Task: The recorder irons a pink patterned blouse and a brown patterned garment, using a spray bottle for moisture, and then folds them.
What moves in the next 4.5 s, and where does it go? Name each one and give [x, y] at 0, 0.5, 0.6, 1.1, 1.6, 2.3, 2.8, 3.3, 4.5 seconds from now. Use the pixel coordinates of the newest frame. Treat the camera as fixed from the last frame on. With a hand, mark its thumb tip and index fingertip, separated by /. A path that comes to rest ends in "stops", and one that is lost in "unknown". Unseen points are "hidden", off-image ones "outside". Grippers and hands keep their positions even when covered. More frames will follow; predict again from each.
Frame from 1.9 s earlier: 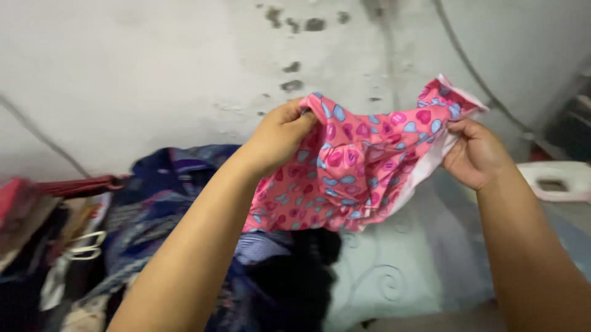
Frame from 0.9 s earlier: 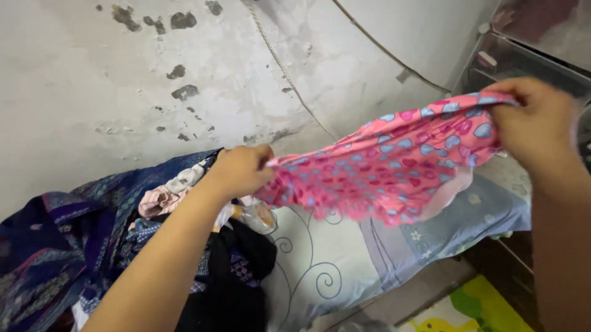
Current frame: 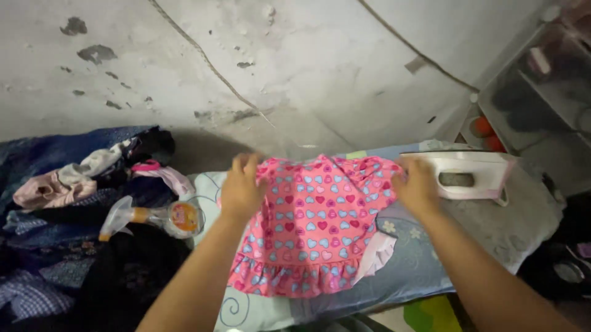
pink heart-patterned blouse: [312, 224] [315, 222] [314, 221] [321, 220] [317, 231] [312, 230] [312, 220] [313, 202] [323, 207]
left hand: [262, 180]/[258, 156] [244, 270]/[236, 263] [241, 270]/[239, 270] [235, 271]/[239, 274] [237, 284]/[225, 278] [216, 203]/[209, 208] [252, 182]/[242, 171] [265, 180]/[260, 167] [380, 225]/[388, 213]
right hand: [393, 180]/[395, 166] [384, 250]/[385, 239] [390, 247]/[395, 241] [419, 247]/[424, 246] [417, 272]/[409, 267] [371, 190]/[374, 173] [342, 177]/[346, 167] [340, 166]/[342, 152] [406, 240]/[409, 241]

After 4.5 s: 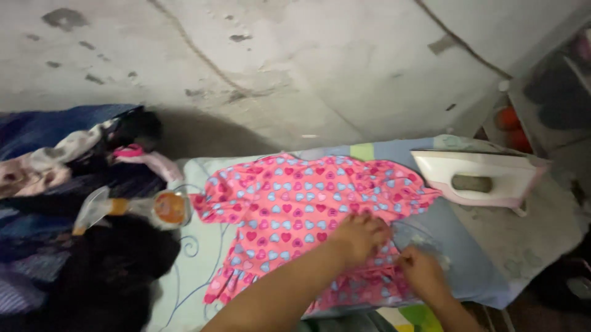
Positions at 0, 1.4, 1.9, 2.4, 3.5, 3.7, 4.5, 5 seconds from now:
pink heart-patterned blouse: [309, 221] [323, 237] [292, 246] [283, 245] [243, 246] [243, 246] [276, 245] [291, 240]
white and pink iron: [478, 179] [491, 178] [457, 190] stops
clear spray bottle with orange label: [146, 208] [146, 208] [146, 208] [146, 208] [136, 206] [133, 203] [329, 291] [429, 309]
left hand: [370, 247]/[381, 233] [338, 219]/[343, 197] [224, 288]/[214, 276] [211, 287]/[212, 290] [158, 208]/[136, 217] [155, 208]/[135, 205] [213, 290]/[197, 272] [199, 285]/[198, 292]
right hand: [398, 261]/[401, 262] [450, 199]/[463, 195] [306, 238]/[300, 229] [238, 230]/[230, 211] [231, 230]/[229, 202] [196, 221]/[194, 187] [310, 267]/[309, 256] [409, 267]/[406, 261]

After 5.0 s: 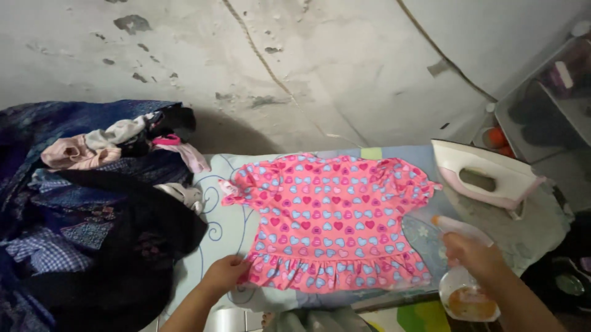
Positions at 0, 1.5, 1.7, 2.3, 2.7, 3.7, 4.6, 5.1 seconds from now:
pink heart-patterned blouse: [332, 221] [344, 212] [340, 211] [335, 217] [330, 215] [328, 199] [332, 200] [339, 211]
white and pink iron: [484, 176] [485, 148] [403, 163] [290, 195] [293, 167] [303, 236] [361, 221] [381, 192]
clear spray bottle with orange label: [464, 272] [202, 228] [205, 221] stops
left hand: [250, 261]/[247, 269] [232, 234]/[209, 230] [268, 240]/[261, 243] [265, 258]/[260, 259] [264, 259]/[258, 261] [232, 250]/[229, 252] [268, 237]/[264, 230] [282, 217]/[278, 204]
right hand: [444, 239]/[439, 235] [474, 173]/[469, 154] [410, 170]/[400, 153] [291, 188]/[283, 175] [296, 161]/[294, 151] [302, 234]/[294, 225] [362, 220]/[355, 211] [378, 187]/[368, 177]

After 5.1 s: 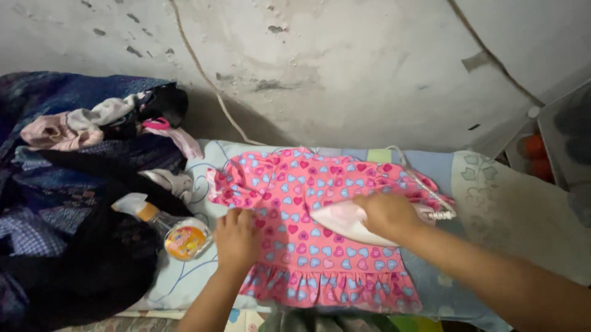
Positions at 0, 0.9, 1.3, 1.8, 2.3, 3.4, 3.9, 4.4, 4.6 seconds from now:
pink heart-patterned blouse: [319, 231] [321, 208] [317, 212] [315, 218] [323, 216] [324, 209] [342, 219] [341, 216] [343, 222]
white and pink iron: [365, 221] [350, 210] [378, 174] [317, 166] [396, 256] hidden [494, 212] stops
left hand: [255, 230]/[252, 215] [245, 153]/[243, 149] [238, 156]/[233, 156] [248, 223]/[237, 213] [245, 252]/[234, 246] [265, 261]/[253, 253] [302, 270]/[298, 253] [325, 270]/[321, 253] [319, 273]/[320, 240]
right hand: [366, 210]/[357, 195] [343, 216]/[341, 207] [380, 178]/[385, 165] [325, 170]/[320, 158] [413, 266]/[416, 252] [223, 211]/[224, 180] [324, 180]/[330, 172] [345, 186]/[363, 167] [327, 195]/[323, 171]

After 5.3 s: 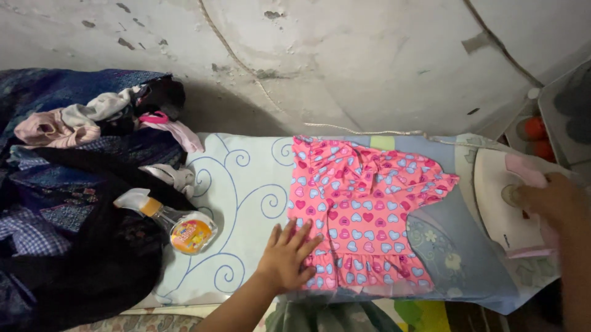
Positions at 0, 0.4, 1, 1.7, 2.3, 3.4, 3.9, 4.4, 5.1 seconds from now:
pink heart-patterned blouse: [356, 212] [358, 227] [366, 219] [366, 219] [366, 219] [339, 209] [340, 211] [334, 223] [334, 223]
white and pink iron: [397, 213] [327, 222] [321, 245] [352, 180] [551, 224] [561, 203] [561, 203] [462, 202] [341, 201]
left hand: [314, 269]/[318, 236] [286, 278]/[278, 279] [247, 270]/[245, 274] [291, 282]/[294, 260] [363, 238]/[360, 214] [323, 141]/[331, 139] [325, 175]/[317, 157] [327, 291]/[333, 266] [300, 311]/[303, 288]

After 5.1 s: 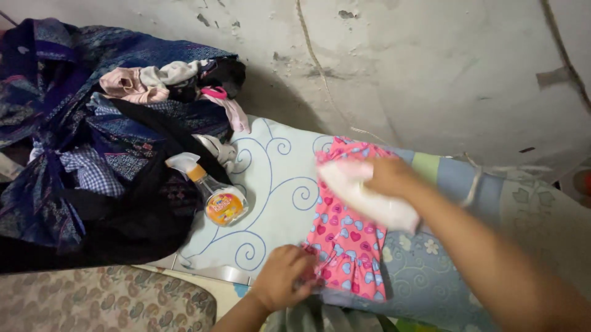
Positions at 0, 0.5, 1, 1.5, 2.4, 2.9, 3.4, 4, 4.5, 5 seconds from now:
pink heart-patterned blouse: [351, 221] [351, 221] [350, 208] [375, 198] [356, 216] [352, 194] [385, 178] [347, 205] [353, 203] [363, 200]
white and pink iron: [368, 194] [395, 225] [501, 254] [520, 230] [351, 184] [437, 183] [498, 211] [393, 207] [400, 210] outside
left hand: [310, 289]/[317, 268] [323, 299]/[345, 272] [343, 261]/[353, 248] [373, 179]/[375, 173] [292, 196]/[284, 186] [358, 228]/[367, 210] [352, 172]/[357, 166] [283, 220]/[277, 213] [332, 214]/[326, 208] [333, 215]/[326, 210]
right hand: [367, 188]/[365, 169] [399, 223]/[400, 211] [503, 246]/[516, 234] [523, 222]/[543, 204] [353, 176]/[350, 169] [446, 177]/[451, 164] [548, 215]/[550, 208] [384, 192]/[389, 186] [392, 194]/[411, 186] outside

